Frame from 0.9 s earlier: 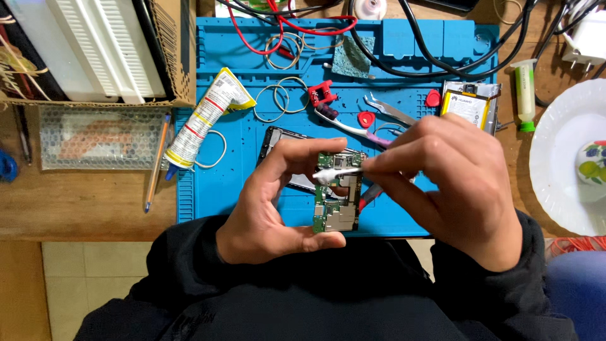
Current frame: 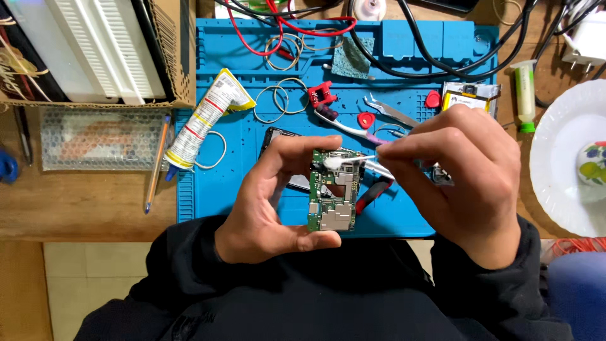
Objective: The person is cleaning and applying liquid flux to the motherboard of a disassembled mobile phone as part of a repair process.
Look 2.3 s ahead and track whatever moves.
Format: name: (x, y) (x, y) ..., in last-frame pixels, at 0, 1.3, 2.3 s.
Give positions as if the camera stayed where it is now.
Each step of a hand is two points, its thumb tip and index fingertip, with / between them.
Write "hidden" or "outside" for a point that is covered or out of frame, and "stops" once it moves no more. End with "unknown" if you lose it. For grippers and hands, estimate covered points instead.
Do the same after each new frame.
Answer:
white cotton swab: (351, 159) (357, 155) (362, 145)
right hand: (378, 151)/(390, 144) (374, 151)/(374, 139) (378, 144)/(395, 144)

